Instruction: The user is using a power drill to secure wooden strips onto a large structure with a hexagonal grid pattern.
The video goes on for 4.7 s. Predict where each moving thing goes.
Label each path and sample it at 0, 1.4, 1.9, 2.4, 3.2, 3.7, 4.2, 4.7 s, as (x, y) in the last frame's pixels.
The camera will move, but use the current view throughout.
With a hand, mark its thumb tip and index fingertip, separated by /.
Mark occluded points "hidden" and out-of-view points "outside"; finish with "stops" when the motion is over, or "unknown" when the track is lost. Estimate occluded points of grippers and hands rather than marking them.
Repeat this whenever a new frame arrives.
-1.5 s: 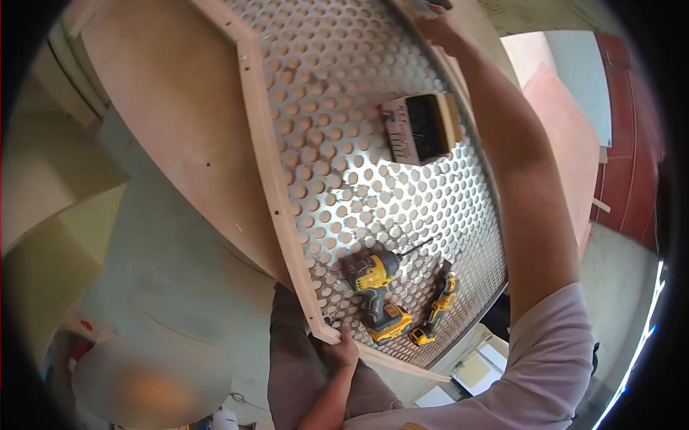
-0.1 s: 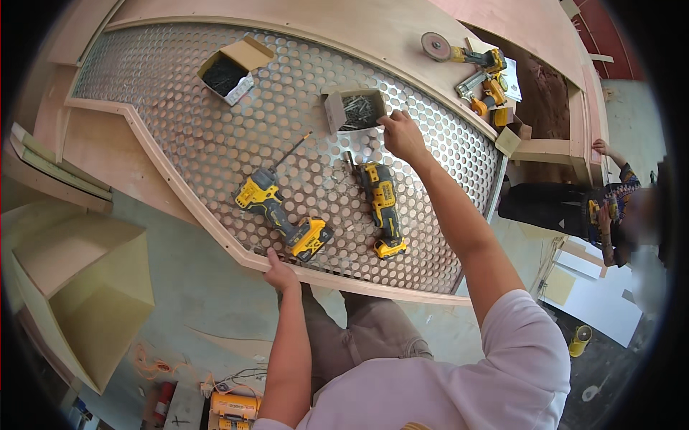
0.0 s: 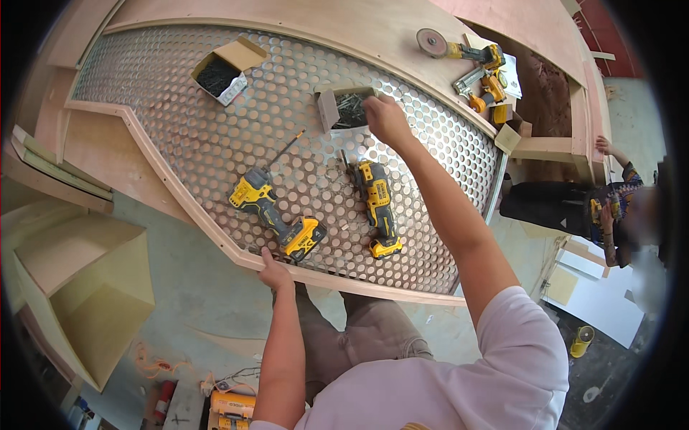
yellow and black cordless drill: (270, 213) (270, 213) (270, 213) (276, 205) (283, 202) (281, 203) (276, 197) (323, 261)
long wooden strip: (353, 285) (347, 283) (346, 282) (344, 283) (343, 283) (338, 280) (336, 278) (356, 294)
small dark screw: hidden (304, 147) (308, 128) (316, 120) (315, 121) (310, 126) (303, 127) (258, 149)
left hand: (263, 246)/(275, 258) (267, 245)/(279, 254) (274, 244)/(278, 254) (276, 244)/(277, 252) (275, 243)/(276, 251) (276, 243)/(273, 250) (279, 241)/(272, 248) (274, 239)/(281, 250)
right hand: (367, 112)/(362, 108) (310, 139)/(309, 134) (319, 114)/(320, 114) (326, 113)/(325, 113) (322, 116)/(314, 119) (274, 194)/(303, 162) (265, 212)/(286, 181) (326, 277)/(311, 238)

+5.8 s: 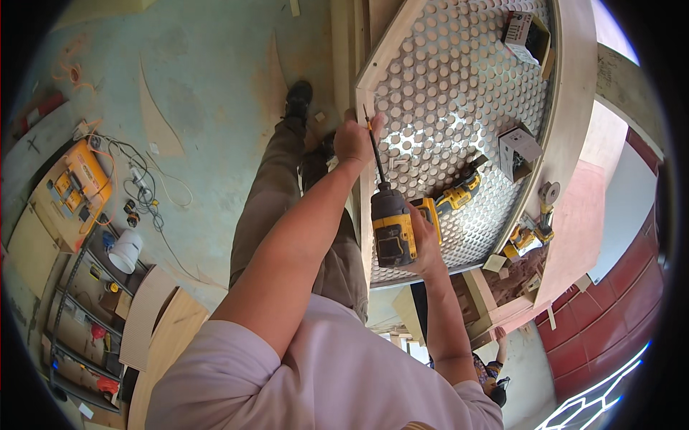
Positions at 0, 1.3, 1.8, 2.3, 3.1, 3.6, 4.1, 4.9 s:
yellow and black cordless drill: (396, 226) (419, 217) (426, 205) (426, 197) (413, 199) (414, 196) (413, 194) (407, 193)
right hand: (385, 247)/(401, 199) (409, 242)/(409, 217) (412, 231)/(413, 205) (406, 213)/(410, 192) (393, 223)/(401, 192) (394, 220)/(402, 185) (389, 218)/(402, 185) (394, 214)/(400, 186)

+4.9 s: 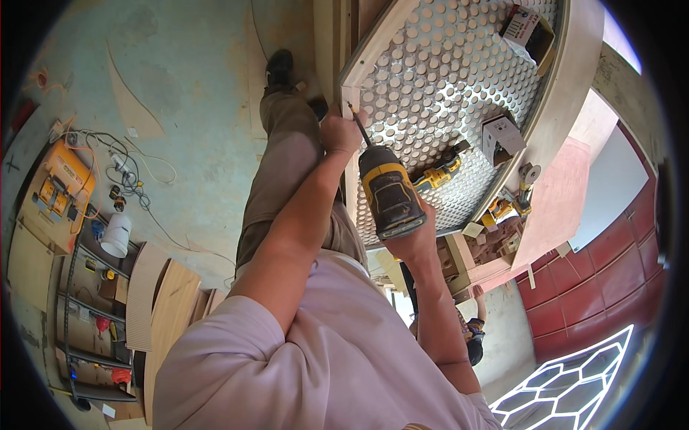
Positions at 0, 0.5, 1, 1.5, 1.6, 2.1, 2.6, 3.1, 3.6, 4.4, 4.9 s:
yellow and black cordless drill: (390, 195) (385, 196) (376, 196) (387, 187) (387, 185) (387, 179) (395, 176) (404, 164) (411, 167) (404, 166) (409, 161)
long wooden strip: (350, 185) (349, 186) (347, 186) (352, 186) (352, 186) (353, 183) (353, 184) (353, 185) (355, 183) (353, 166) (352, 168)
small dark screw: (350, 104) (350, 105) (349, 103) (347, 104) (346, 102) (346, 101) (346, 101) (343, 105) (348, 117) stops
left hand: (362, 108)/(347, 110) (361, 108)/(346, 111) (365, 112)/(347, 106) (362, 111)/(348, 110) (362, 109)/(347, 109) (367, 110)/(348, 109) (367, 108)/(350, 110) (369, 109)/(350, 105) (372, 127)/(348, 115) (359, 209)/(348, 206) (359, 212)/(350, 212)
right hand: (378, 214)/(384, 189) (366, 218)/(385, 192) (369, 216)/(379, 187) (370, 210)/(384, 181) (369, 209)/(383, 181) (371, 203)/(386, 177) (377, 201)/(390, 171) (386, 183)/(397, 161) (386, 184)/(399, 168) (380, 183)/(393, 156) (384, 180)/(396, 164)

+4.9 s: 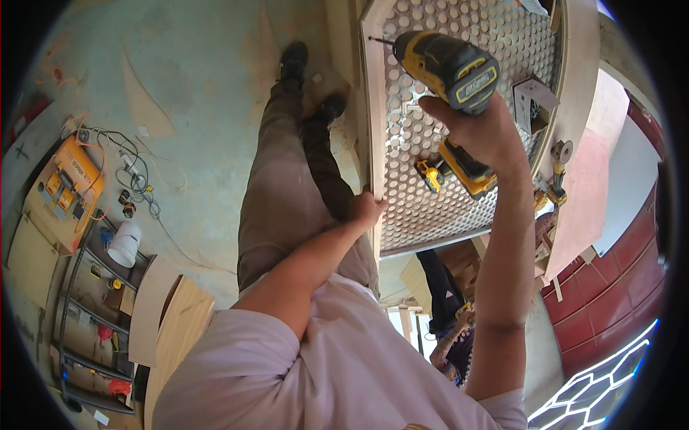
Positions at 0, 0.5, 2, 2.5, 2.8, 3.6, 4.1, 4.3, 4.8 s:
yellow and black cordless drill: (450, 84) (468, 161) (441, 90) (438, 96) (446, 89) (455, 88) (474, 131) (473, 140) (476, 137)
left hand: (388, 201)/(377, 203) (381, 210)/(377, 210) (382, 57)/(354, 34) (379, 60)/(354, 38) (380, 60)/(354, 38) (381, 88)/(354, 62) (388, 179)/(373, 187) (388, 185)/(377, 191) (384, 193)/(373, 201)
right hand: (424, 108)/(434, 94) (422, 99)/(429, 72) (431, 118)/(432, 90) (422, 120)/(427, 96) (431, 115)/(435, 88) (437, 112)/(444, 86) (446, 98)/(447, 67) (442, 100)/(443, 70) (451, 100)/(450, 71)

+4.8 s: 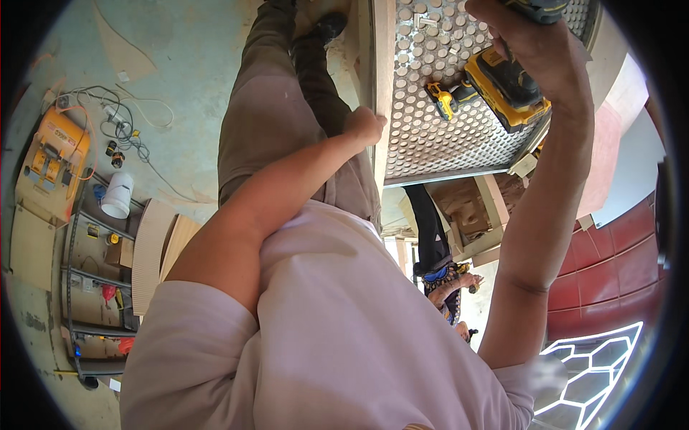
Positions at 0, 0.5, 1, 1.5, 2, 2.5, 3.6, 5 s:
yellow and black cordless drill: (510, 62) (485, 4) (473, 9) (427, 22) (424, 21) (457, 20) (470, 9) (490, 30)
long wooden strip: (383, 86) (378, 74) (377, 63) (404, 124) (422, 133) (394, 53) (381, 45) (386, 42)
left hand: (386, 119)/(374, 127) (382, 122)/(371, 128) (380, 95)/(368, 99) (381, 38)/(371, 23) outside outside outside outside
right hand: (483, 13)/outside (464, 21)/(472, 3) (460, 38)/(464, 9) (427, 56)/(453, 34) (427, 57)/(452, 31) (451, 47)/(457, 13) (450, 38)/(457, 6) (464, 60)/(471, 24)

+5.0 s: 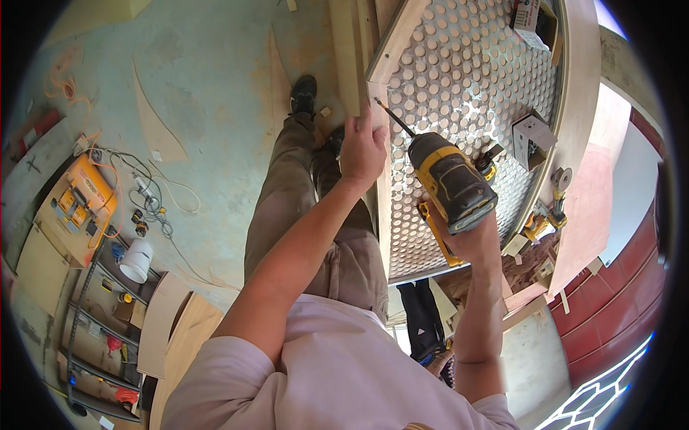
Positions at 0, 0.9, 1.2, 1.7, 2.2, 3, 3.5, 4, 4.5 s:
yellow and black cordless drill: (451, 185) (437, 190) (443, 190) (442, 193) (445, 194) (448, 214) (430, 208) (415, 215) (432, 229)
small dark screw: (376, 99) (376, 100) (377, 99) (377, 100) (377, 101) (376, 100) (371, 118) (374, 119) (379, 118)
left hand: (384, 129)/(364, 101) (382, 127)/(366, 99) (385, 128)/(366, 100) (383, 130)/(366, 101) (383, 129)/(366, 101) (367, 89)/(371, 107) (371, 96)/(367, 104) (375, 96)/(377, 102) (367, 106)/(370, 114)
right hand: (432, 212)/(438, 184) (423, 225)/(433, 194) (423, 225)/(433, 190) (424, 229)/(434, 197) (426, 230)/(438, 196) (433, 239)/(444, 208) (414, 230)/(428, 204) (407, 237)/(423, 209) (415, 246)/(434, 215)

